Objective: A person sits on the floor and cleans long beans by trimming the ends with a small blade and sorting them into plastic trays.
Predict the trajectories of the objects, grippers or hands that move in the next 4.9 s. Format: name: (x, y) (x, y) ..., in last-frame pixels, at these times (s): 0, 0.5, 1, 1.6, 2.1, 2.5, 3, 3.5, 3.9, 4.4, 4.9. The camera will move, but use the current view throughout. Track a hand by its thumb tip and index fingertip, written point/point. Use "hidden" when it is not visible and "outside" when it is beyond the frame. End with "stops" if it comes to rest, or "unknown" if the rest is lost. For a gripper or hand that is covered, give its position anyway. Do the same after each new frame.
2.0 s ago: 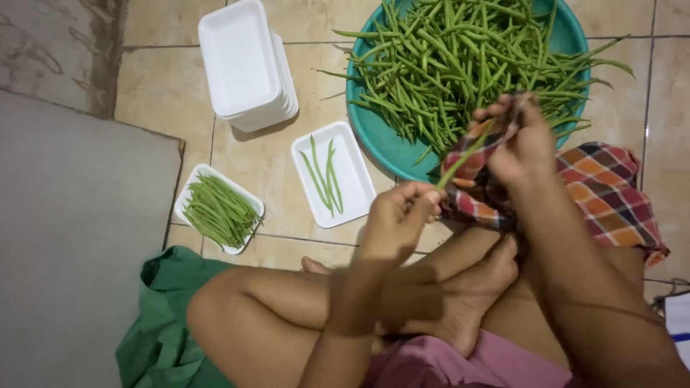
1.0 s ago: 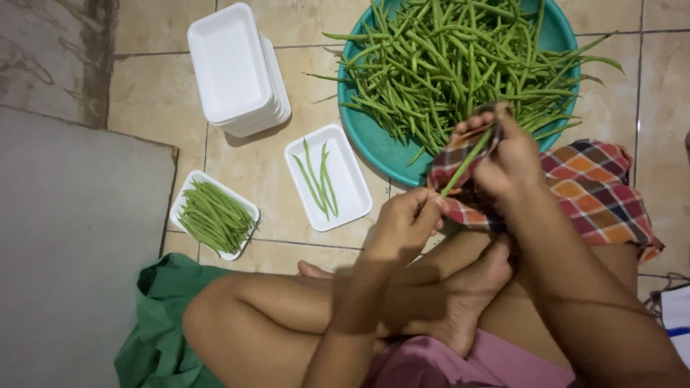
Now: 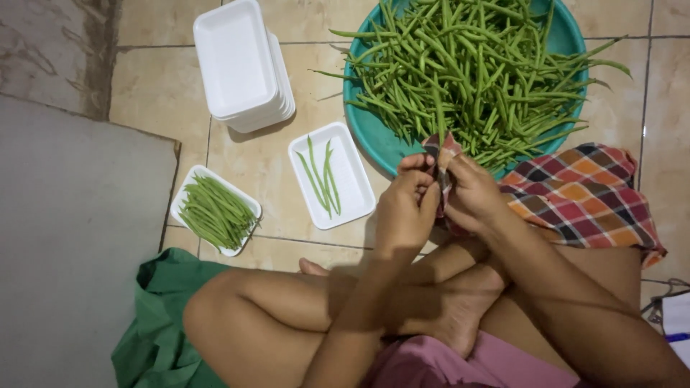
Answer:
plaid cloth: (555, 199) (558, 195) (560, 199) (483, 195) (483, 193) (478, 193) (559, 188) (561, 195) (561, 189) (558, 196) (556, 195)
green bean: (440, 131) (460, 190) (459, 201) (322, 164) (336, 169) (350, 169) stops
green bean: hidden hidden hidden hidden hidden hidden hidden (430, 144) (469, 185) (438, 155) (439, 174)
left hand: (437, 190)/(433, 188) (451, 220)/(443, 220) (444, 235)/(437, 233) (332, 197)/(336, 206) (344, 198)/(340, 204) (391, 165)/(387, 171) (429, 145)/(428, 155) (432, 198)/(428, 200) (460, 232)/(454, 233) (430, 193)/(439, 205) (432, 191)/(434, 210)
right hand: (439, 148)/(433, 160) (471, 129)/(463, 146) (491, 115)/(483, 129) (531, 105)/(522, 114) (522, 116)/(505, 109) (497, 115)/(473, 112) (476, 129)/(464, 134) (429, 161)/(429, 169) (492, 114)/(492, 124) (448, 141)/(418, 138) (446, 146)/(439, 158)

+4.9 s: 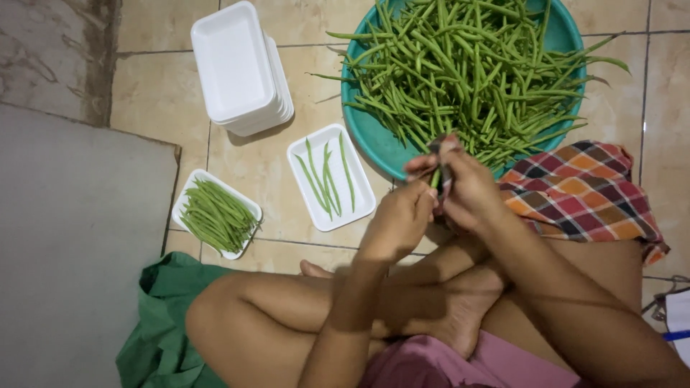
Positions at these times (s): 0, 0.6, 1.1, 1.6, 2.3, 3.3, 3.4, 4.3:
green bean: (437, 175) (422, 201) (445, 177) (440, 137) (450, 162) stops
left hand: (430, 192)/(432, 210) (417, 207)/(409, 208) (446, 210)/(433, 213) (419, 187)/(421, 202) (438, 190)/(434, 201) (440, 194)/(437, 217) (442, 200)/(435, 222) (437, 186)/(439, 212)
right hand: (444, 146)/(437, 158) (436, 163)/(435, 175) (459, 133)/(440, 136) (418, 157)/(419, 176) (512, 104)/(497, 119) (469, 125)/(461, 138) (503, 104)/(490, 121) (468, 121)/(461, 131)

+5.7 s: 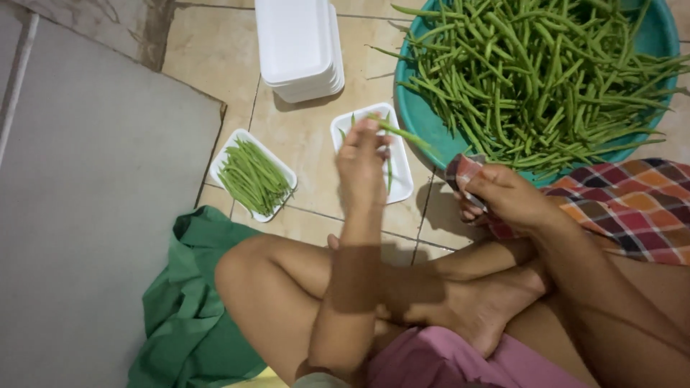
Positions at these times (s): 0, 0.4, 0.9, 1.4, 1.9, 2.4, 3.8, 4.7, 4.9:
plaid cloth: (598, 207) (598, 208) (599, 207) (603, 205) (599, 204) (602, 205) (604, 201) (617, 200) (623, 200)
green bean: (397, 131) (367, 131) (374, 142) (381, 153) (381, 153) (379, 135) (390, 145) stops
left hand: (370, 122)/(374, 115) (361, 139)/(367, 139) (389, 137)/(384, 131) (338, 151)/(329, 145) (335, 149)/(322, 142) (375, 149)/(378, 155) (437, 105)/(434, 131) (443, 134)/(443, 135) (452, 132)/(447, 131)
right hand: (462, 179)/(470, 197) (479, 170)/(473, 184) (468, 178)/(473, 194) (465, 175)/(472, 196) (467, 174)/(472, 196) (468, 172)/(475, 194) (458, 169)/(464, 189) (501, 129)/(494, 141) (496, 128)/(485, 138)

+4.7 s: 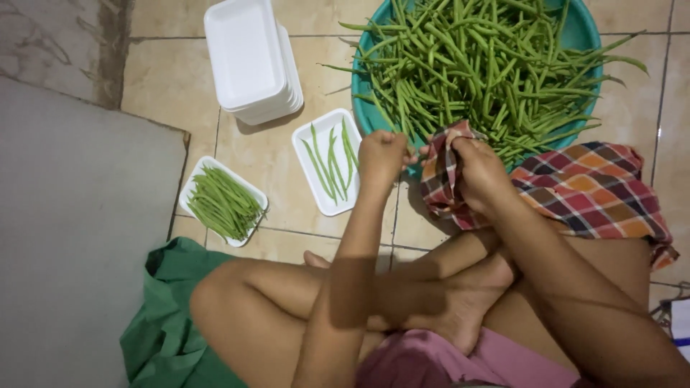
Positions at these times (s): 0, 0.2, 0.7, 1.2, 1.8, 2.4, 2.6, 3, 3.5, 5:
plaid cloth: (561, 192) (565, 192) (568, 193) (572, 191) (586, 188) (567, 191) (580, 189) (580, 188) (573, 187) (565, 189)
pair of green beans: (395, 121) (401, 116) (442, 129) (460, 159) (439, 142) (458, 156) (471, 157) (451, 144) (473, 169) (356, 147)
left hand: (401, 143)/(402, 144) (407, 141)/(403, 140) (417, 179)/(422, 176) (446, 197)/(445, 192) (422, 188)/(423, 184) (442, 193)/(440, 189) (448, 198)/(445, 194) (430, 187)/(429, 184) (425, 192)/(439, 201) (352, 139)/(347, 136)
right hand: (452, 135)/(446, 146) (446, 134)/(438, 144) (427, 159)/(424, 169) (492, 107)/(482, 119) (553, 85)/(522, 87) (498, 120)/(464, 135) (518, 98)/(503, 113) (529, 96)/(491, 95) (504, 101)/(479, 122) (422, 180)/(426, 208)

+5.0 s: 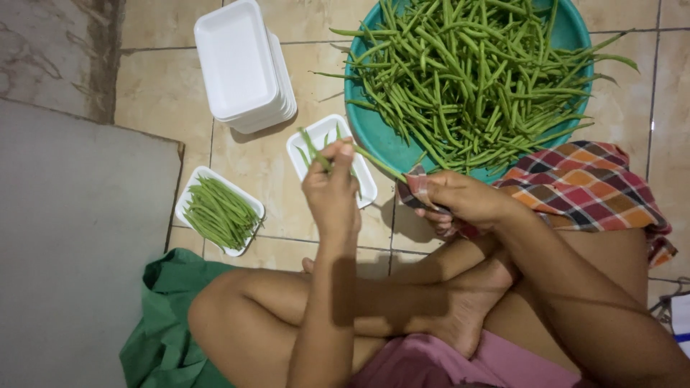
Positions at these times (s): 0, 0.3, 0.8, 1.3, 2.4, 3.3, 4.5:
plaid cloth: (561, 189) (559, 190) (556, 194) (544, 195) (548, 192) (560, 186) (560, 187)
pair of green beans: (350, 153) (373, 150) (339, 148) (295, 135) (333, 162) stops
green bean: hidden hidden hidden hidden hidden (455, 167) (434, 158)
left hand: (347, 146)/(341, 143) (385, 161)/(382, 152) (347, 146)/(348, 149) (314, 146)/(305, 145) (371, 162)/(370, 145) (428, 197)/(433, 186) (430, 186)/(431, 178)
right hand: (418, 184)/(423, 212) (425, 180)/(428, 202) (421, 187)/(427, 211) (428, 184)/(435, 206) (446, 140)/(425, 144) (487, 108)/(474, 119) (440, 148)/(440, 159)

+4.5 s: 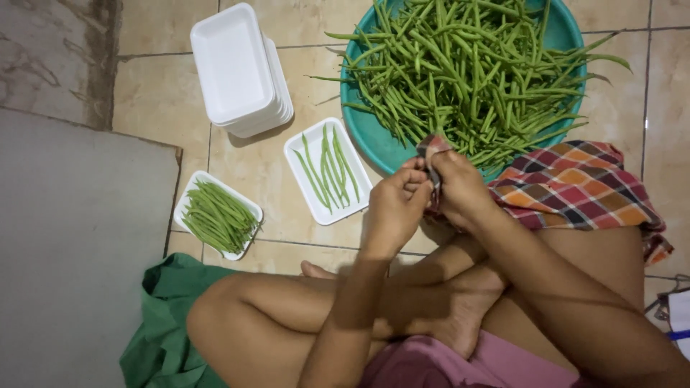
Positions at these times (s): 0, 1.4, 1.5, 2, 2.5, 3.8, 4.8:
green bean: (430, 162) (314, 172) (315, 167) (323, 172) stops
green bean: hidden hidden hidden (403, 123) (414, 142) (409, 154) (449, 171)
left hand: (427, 189)/(427, 181) (329, 198)/(320, 201) (329, 191)/(326, 196) (395, 120)/(398, 127) (410, 182)/(412, 186) (408, 157)/(405, 142) (444, 191)/(443, 181)
right hand: (436, 151)/(436, 162) (490, 109)/(483, 125) (494, 107)/(482, 122) (452, 136)/(435, 133) (419, 160)/(411, 163) (404, 188)/(411, 207) (455, 134)/(448, 136)

